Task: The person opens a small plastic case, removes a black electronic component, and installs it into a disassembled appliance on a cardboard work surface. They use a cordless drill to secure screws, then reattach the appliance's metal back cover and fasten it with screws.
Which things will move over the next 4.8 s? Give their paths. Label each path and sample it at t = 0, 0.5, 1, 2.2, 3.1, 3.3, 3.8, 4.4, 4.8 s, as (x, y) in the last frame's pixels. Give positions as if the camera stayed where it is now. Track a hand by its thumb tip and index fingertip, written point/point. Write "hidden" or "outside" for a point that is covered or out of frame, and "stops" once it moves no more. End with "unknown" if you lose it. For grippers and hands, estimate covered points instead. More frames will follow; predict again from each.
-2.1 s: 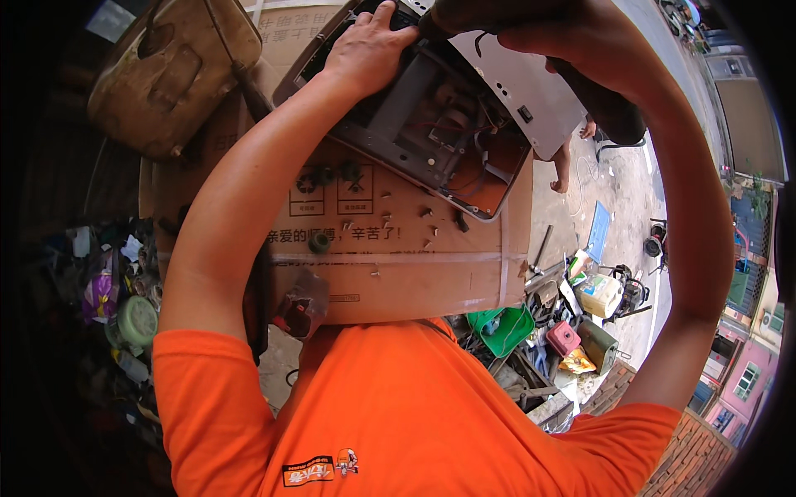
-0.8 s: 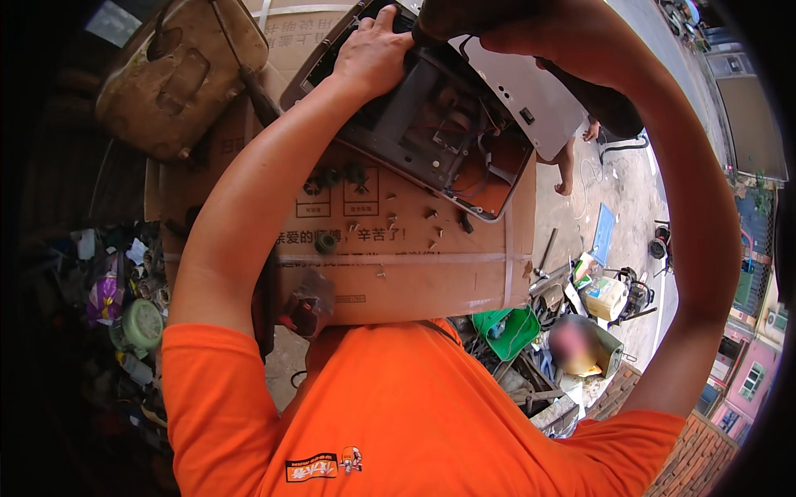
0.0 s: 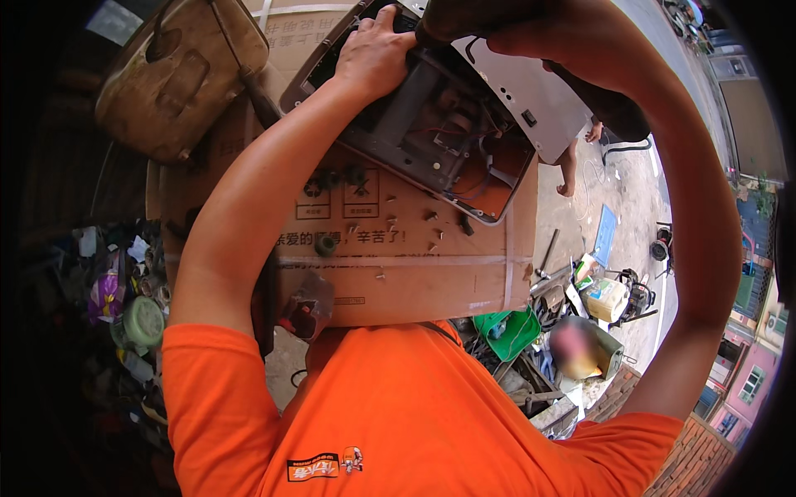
cordless drill: (525, 19) (517, 16) (521, 10) (559, 34) (553, 29) (555, 24) (553, 20) (548, 1) outside
left hand: (401, 55)/(415, 39) (397, 53)/(419, 35) (399, 55)/(415, 41) (402, 57)/(403, 11) (401, 64)/(378, 36) (402, 64)/(378, 38) (403, 64)/(379, 39) stops
right hand: (503, 49)/(487, 11) (503, 38)/outside (511, 38)/outside (496, 21)/outside (490, 14)/outside (499, 14)/outside (499, 13)/outside outside outside

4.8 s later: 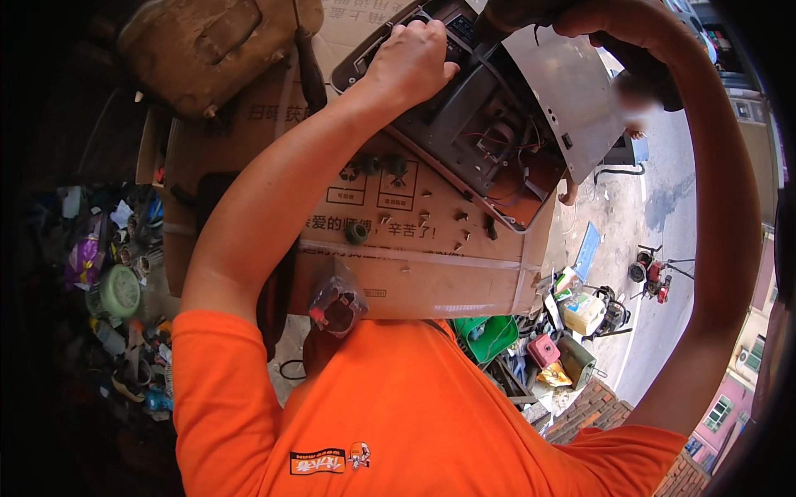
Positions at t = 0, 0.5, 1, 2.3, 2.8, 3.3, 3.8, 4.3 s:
cordless drill: (616, 45) (621, 44) (625, 39) (633, 316) (625, 311) (628, 311) (695, 151) outside
left hand: (453, 65)/(434, 38) (458, 67)/(439, 40) (453, 66)/(443, 18) (445, 67)/(429, 30) (428, 40)/outside (421, 68)/(420, 1) (441, 97)/(436, 56) (428, 84)/(441, 55)
right hand: (557, 25)/(553, 9) (571, 31)/(569, 13) (567, 27)/outside (606, 334)/(626, 301) (601, 323)/(619, 298) (604, 325)/(623, 303) (680, 187)/(682, 150) (567, 8)/outside

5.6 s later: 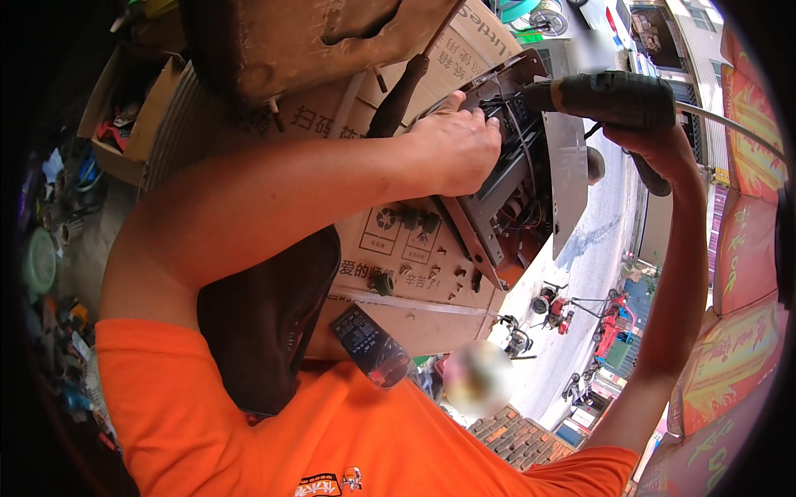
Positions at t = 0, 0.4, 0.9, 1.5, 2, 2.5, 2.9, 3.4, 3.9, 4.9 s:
cordless drill: (618, 102) (620, 102) (681, 156) (568, 371) (531, 383) (522, 383) (522, 379) (516, 376) (513, 372) (511, 365)
black electronic component: (504, 128) (505, 128) (503, 134) (490, 118) (486, 113) (493, 107) (489, 109) stops
left hand: (471, 149)/(485, 121) (472, 150)/(486, 121) (477, 159)/(482, 128) (479, 132)/(467, 95) (479, 131)/(467, 88) (501, 126)/(463, 89) (486, 126)/(459, 85) (483, 138)/(455, 95) (488, 134)/(460, 88) (482, 136)/(475, 80)
right hand: (612, 135)/(610, 110) (613, 134)/(612, 109) (659, 191)/(664, 165) (547, 386)/(565, 368) (511, 392)/(534, 381) (506, 392)/(520, 382) (506, 388)/(521, 378) (501, 383)/(516, 374) (493, 382)/(512, 372) (495, 373)/(513, 362)

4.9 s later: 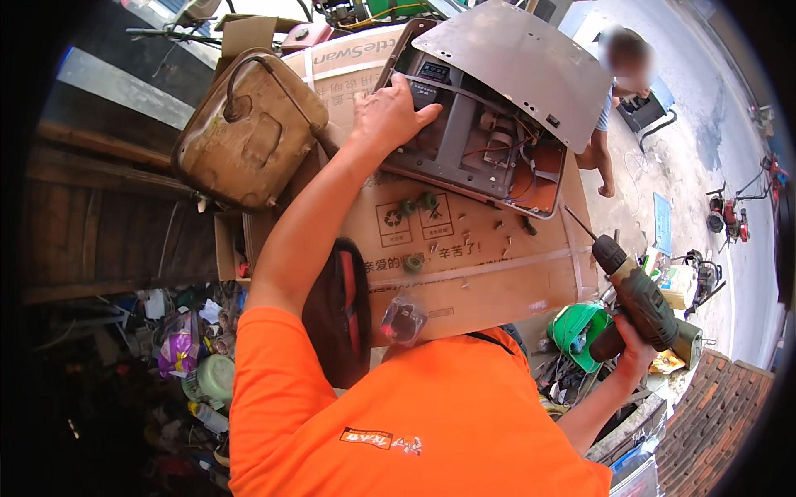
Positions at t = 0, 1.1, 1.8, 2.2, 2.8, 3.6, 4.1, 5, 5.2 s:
cordless drill: (641, 302) (638, 316) (652, 302) (590, 71) (528, 24) (490, 20) (501, 18) (522, 23) (528, 21)
left hand: (437, 112)/(399, 84) (429, 121)/(429, 58) (430, 120)/(431, 61) (437, 117)/(438, 77) (436, 117)/(438, 80) stops
right hand: (623, 318)/(642, 296) (617, 333)/(643, 314) (631, 324)/(653, 301) (589, 116)/(581, 82) (529, 60)/(524, 42) (500, 40)/(487, 18) (501, 37)/(486, 16) (488, 43)/(464, 20) (496, 35)/(472, 13)

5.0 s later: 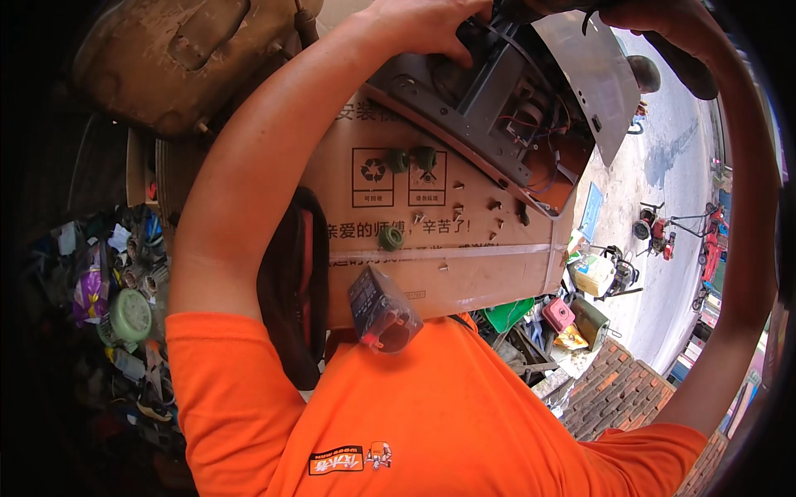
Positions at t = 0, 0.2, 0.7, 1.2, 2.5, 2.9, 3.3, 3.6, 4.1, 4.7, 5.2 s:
cordless drill: (659, 45) (656, 42) (659, 42) (662, 46) (663, 43) (707, 130) (628, 286) (605, 314) (597, 313) (593, 306) (590, 316)
black electronic component: (473, 37) (471, 37) (471, 37) (474, 38) (468, 34) (461, 33) (457, 30) (450, 30) (455, 29) (462, 27) (462, 27)
left hand: (465, 57)/(478, 15) (464, 56)/(477, 14) (461, 56)/(473, 13) (467, 58)/(480, 14) (461, 56)/(476, 13) (459, 54)/(473, 0) (456, 50)/(469, 12) (449, 47)/(457, 13) (456, 46)/(467, 5) (471, 23)/outside (463, 20)/outside
right hand: (609, 29)/outside (613, 24)/outside (610, 18)/outside (612, 28)/outside (617, 23)/outside (700, 175)/(702, 142) (604, 308)/(625, 285) (586, 328)/(608, 310) (577, 328)/(603, 316) (571, 320)/(593, 311) (569, 328)/(593, 314)

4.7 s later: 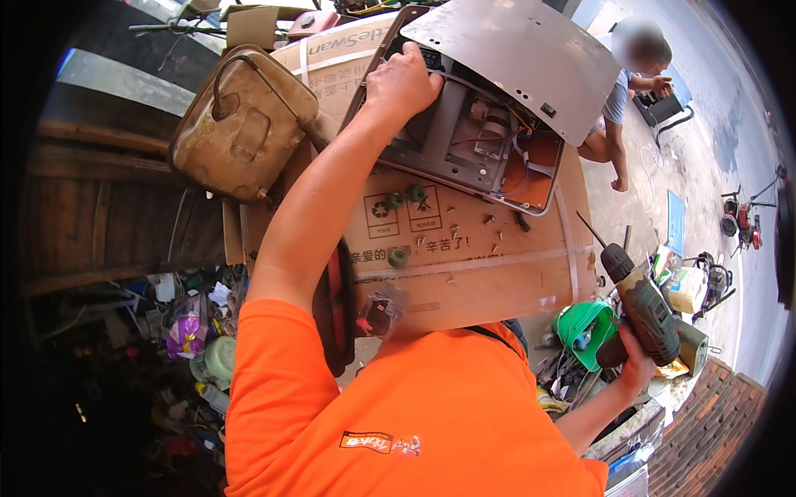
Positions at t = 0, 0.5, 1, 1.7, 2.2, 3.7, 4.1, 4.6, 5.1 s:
cordless drill: (645, 311) (642, 321) (643, 328) (529, 64) (503, 40) (522, 21) (534, 18) outside outside
black electronic component: (429, 82) (433, 81) (414, 78) (436, 83) (433, 86) (428, 88) (432, 89) (439, 83) (438, 96)
left hand: (434, 76)/(405, 59) (431, 76)/(407, 53) (425, 89)/(415, 54) (430, 101)/(430, 59) (425, 103)/(423, 59) (424, 106)/(423, 62) (428, 107)/(427, 61) (428, 103)/(428, 59) (445, 122)/(420, 85)
right hand: (621, 331)/(647, 316) (619, 340)/(646, 319) (620, 347)/(650, 322) (528, 102)/(521, 74) (495, 71)/(489, 31) (473, 31)/(465, 9) (483, 29)/(484, 5) (495, 8)/outside outside

